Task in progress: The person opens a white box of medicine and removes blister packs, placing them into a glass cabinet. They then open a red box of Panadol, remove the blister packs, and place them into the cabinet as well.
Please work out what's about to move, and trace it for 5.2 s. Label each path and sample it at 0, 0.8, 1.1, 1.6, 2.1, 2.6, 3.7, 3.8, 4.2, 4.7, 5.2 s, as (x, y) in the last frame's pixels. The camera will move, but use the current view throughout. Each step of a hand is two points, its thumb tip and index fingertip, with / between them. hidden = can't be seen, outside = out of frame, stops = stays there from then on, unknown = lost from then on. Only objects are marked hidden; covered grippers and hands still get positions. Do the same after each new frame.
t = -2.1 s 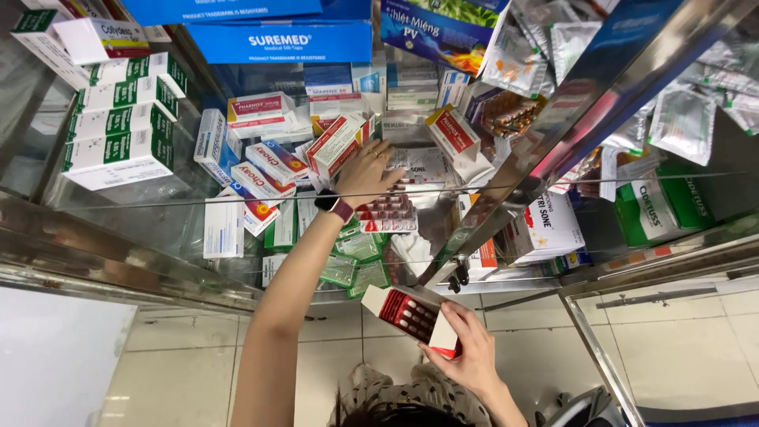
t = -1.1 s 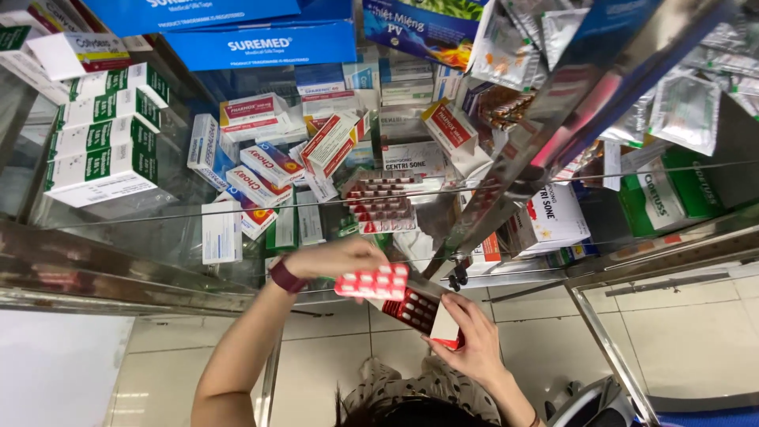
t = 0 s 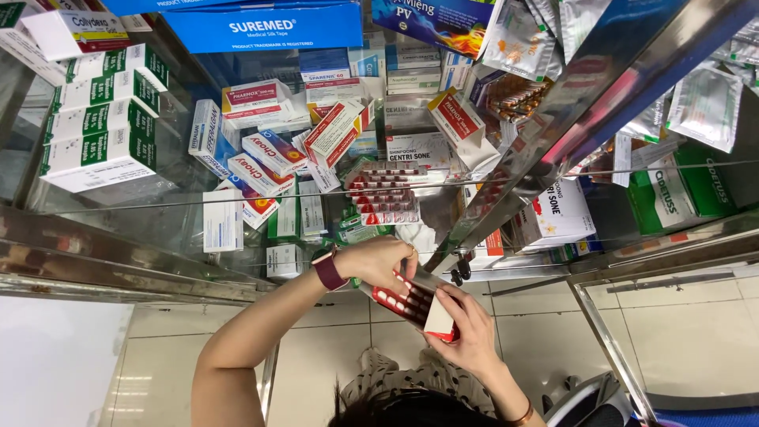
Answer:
red blister pack of white tablets: (382, 174) (385, 169) (375, 171) (392, 280) (352, 279) (388, 299) hidden hidden hidden hidden hidden
red blister pack of white tablets: hidden (414, 159) (414, 159) (414, 159) (414, 159) (414, 159) (416, 154) (417, 152) (395, 160) (413, 295) hidden
left hand: (401, 298)/(405, 275) (379, 178)/(379, 165) (354, 168)/(356, 162) (371, 251)/(379, 257) (376, 257)/(378, 244) (387, 310)/(404, 258) (430, 168)/(432, 133) (428, 163)/(437, 134) (395, 178)/(385, 144) (392, 308)/(398, 282) (386, 199)/(380, 172)
right hand: (426, 331)/(440, 289) (426, 332)/(443, 290) (426, 333)/(443, 291) (426, 328)/(450, 292) (427, 330)/(452, 291) (429, 331)/(447, 293) (428, 338)/(448, 298) (429, 335)/(455, 298) (429, 334)/(459, 296) (425, 336)/(454, 295) (425, 336)/(453, 295)

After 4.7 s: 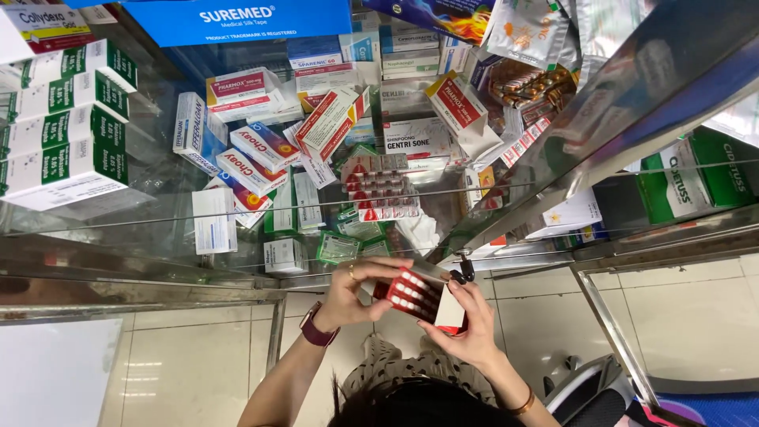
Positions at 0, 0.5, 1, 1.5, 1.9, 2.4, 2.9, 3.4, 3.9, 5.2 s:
red blister pack of white tablets: (375, 167) (377, 169) (374, 165) (392, 280) hidden hidden hidden hidden hidden hidden
red blister pack of white tablets: (377, 183) (377, 183) (377, 183) (377, 183) (377, 183) (383, 176) (375, 182) (405, 283) (413, 296) hidden
left hand: (390, 297)/(396, 271) (383, 186)/(375, 157) (359, 166)/(361, 155) (385, 266)/(395, 243) (408, 265)/(406, 252) (370, 188)/(362, 169) (359, 198)/(363, 178) (396, 257)/(401, 249) (416, 272)/(413, 266) (364, 206)/(364, 197)

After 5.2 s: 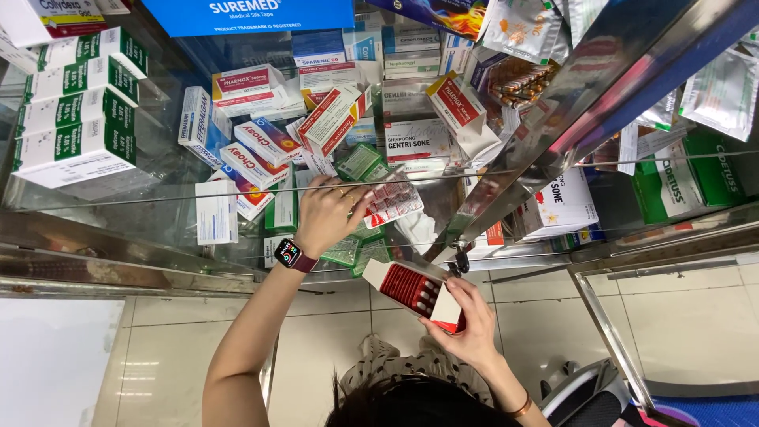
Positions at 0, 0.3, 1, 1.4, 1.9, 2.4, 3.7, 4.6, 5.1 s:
red Panadol box: (420, 294) (422, 292) (422, 293) (422, 294) (434, 302) (422, 296) (426, 307) (423, 304) (399, 305)
red blister pack of white tablets: (379, 192) (384, 221) hidden hidden hidden hidden hidden hidden hidden
red blister pack of white tablets: (383, 192) (383, 192) (383, 192) (382, 197) (399, 287) hidden hidden hidden hidden
red blister pack of white tablets: (395, 209) (395, 209) (395, 209) (395, 209) (395, 209) (395, 209) (404, 302) hidden hidden
red blister pack of white tablets: hidden hidden hidden hidden (398, 208) (398, 208) (398, 208) (382, 291) (362, 309)
left hand: (367, 201)/(367, 192) (353, 205)/(359, 208) (394, 243)/(387, 248) (370, 207)/(368, 194) (388, 260)/(393, 256) (394, 246)/(390, 232) (406, 287)/(382, 299) (362, 284)/(365, 266) (368, 288)/(373, 281)
right hand: (423, 320)/(451, 282) (427, 318)/(454, 280) (425, 318)/(454, 280) (426, 320)/(453, 281) (425, 320)/(452, 283) (425, 321)/(452, 284) (421, 327)/(436, 288) (414, 319)/(434, 282) (390, 317)/(408, 284)

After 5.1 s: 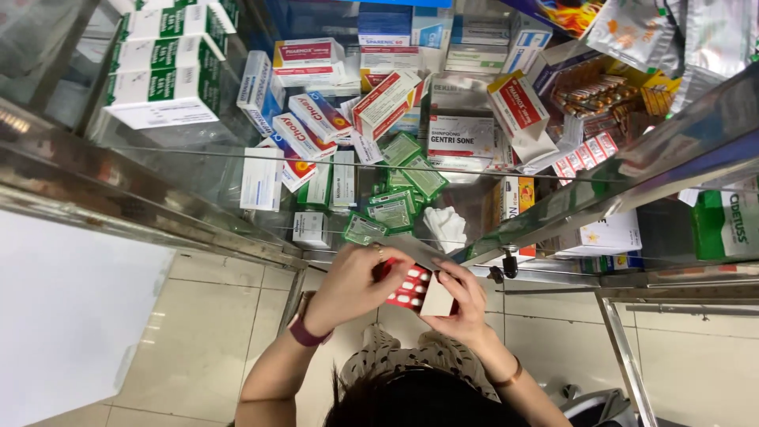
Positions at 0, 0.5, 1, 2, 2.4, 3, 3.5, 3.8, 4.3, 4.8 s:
red Panadol box: (427, 293) (387, 209) (395, 213) (395, 215) (393, 214) (383, 258) (358, 287) (393, 261) (450, 226) (458, 214)
left hand: (404, 270)/(408, 264) (321, 206)/(328, 184) (368, 203)/(368, 184) (379, 217)/(376, 200) (368, 215)/(377, 205) (369, 282)/(359, 243) (355, 305)/(347, 274) (393, 275)/(376, 253) (450, 250)/(432, 234) (439, 267)/(433, 269)
right hand: (414, 304)/(442, 274) (398, 233)/(441, 187) (456, 206)/(448, 173) (419, 218)/(416, 208) (427, 216)/(412, 215) (397, 285)/(402, 249) (426, 316)/(425, 297) (453, 296)/(446, 291) (478, 292)/(475, 286) (473, 303)/(468, 294)

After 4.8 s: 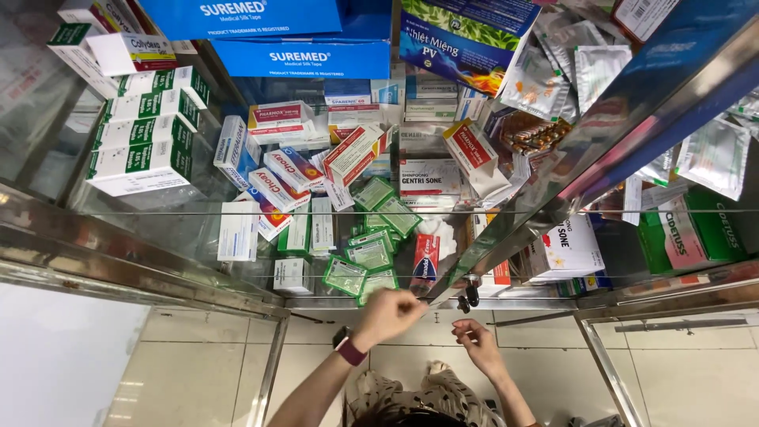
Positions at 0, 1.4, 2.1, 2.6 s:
white, red and yellow Pharmox box: (352, 154) (376, 240) (376, 247) (384, 264)
left hand: (419, 300)/(413, 303) (376, 276)/(354, 256) (338, 245)/(344, 231) (338, 205)/(340, 192)
right hand: (460, 334)/(454, 324) (382, 261)/(392, 209) (399, 249)/(387, 237) (368, 289)/(390, 245)

